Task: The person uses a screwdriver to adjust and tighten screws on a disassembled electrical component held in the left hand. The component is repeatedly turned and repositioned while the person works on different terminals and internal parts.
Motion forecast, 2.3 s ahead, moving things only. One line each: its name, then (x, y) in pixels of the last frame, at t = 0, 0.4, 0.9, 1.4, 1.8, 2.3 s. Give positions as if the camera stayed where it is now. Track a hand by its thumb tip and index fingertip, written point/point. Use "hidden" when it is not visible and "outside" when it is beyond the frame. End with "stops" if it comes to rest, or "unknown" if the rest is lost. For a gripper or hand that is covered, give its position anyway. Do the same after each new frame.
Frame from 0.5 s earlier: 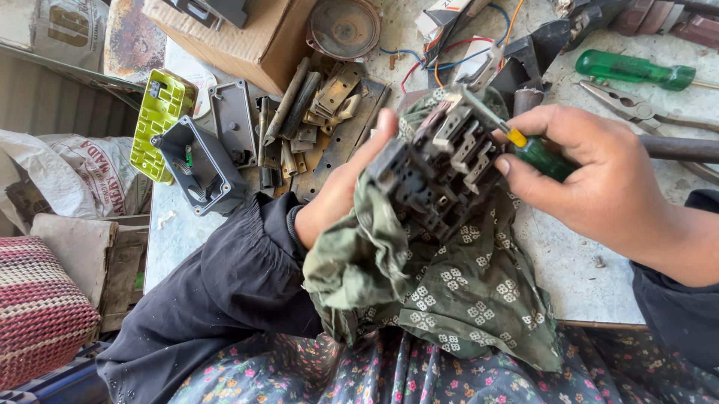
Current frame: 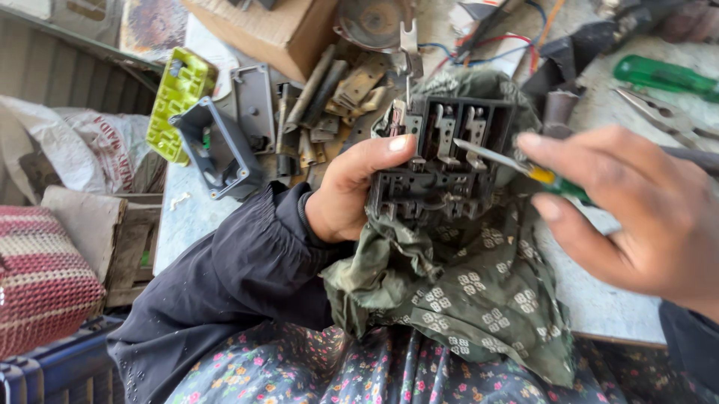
black electrical switch block with metal terminals: (440, 159) (417, 151) (427, 170) (423, 159) (424, 169) (427, 175)
green screwdriver with yellow collar: (537, 174) (515, 184) (509, 191) (517, 186) (504, 190) (507, 193)
green patterned cloth: (458, 267) (445, 253) (450, 261) (451, 257) (452, 262) (453, 267)
left hand: (407, 135)/(470, 152) (383, 129)/(447, 130) (422, 170)/(465, 132) (396, 133)/(457, 132) (432, 160)/(462, 136) (423, 146)/(464, 139)
right hand: (542, 199)/(530, 146) (548, 197)/(514, 168) (519, 212)/(513, 173) (525, 211)/(521, 169) (522, 219)/(513, 182) (522, 226)/(515, 182)

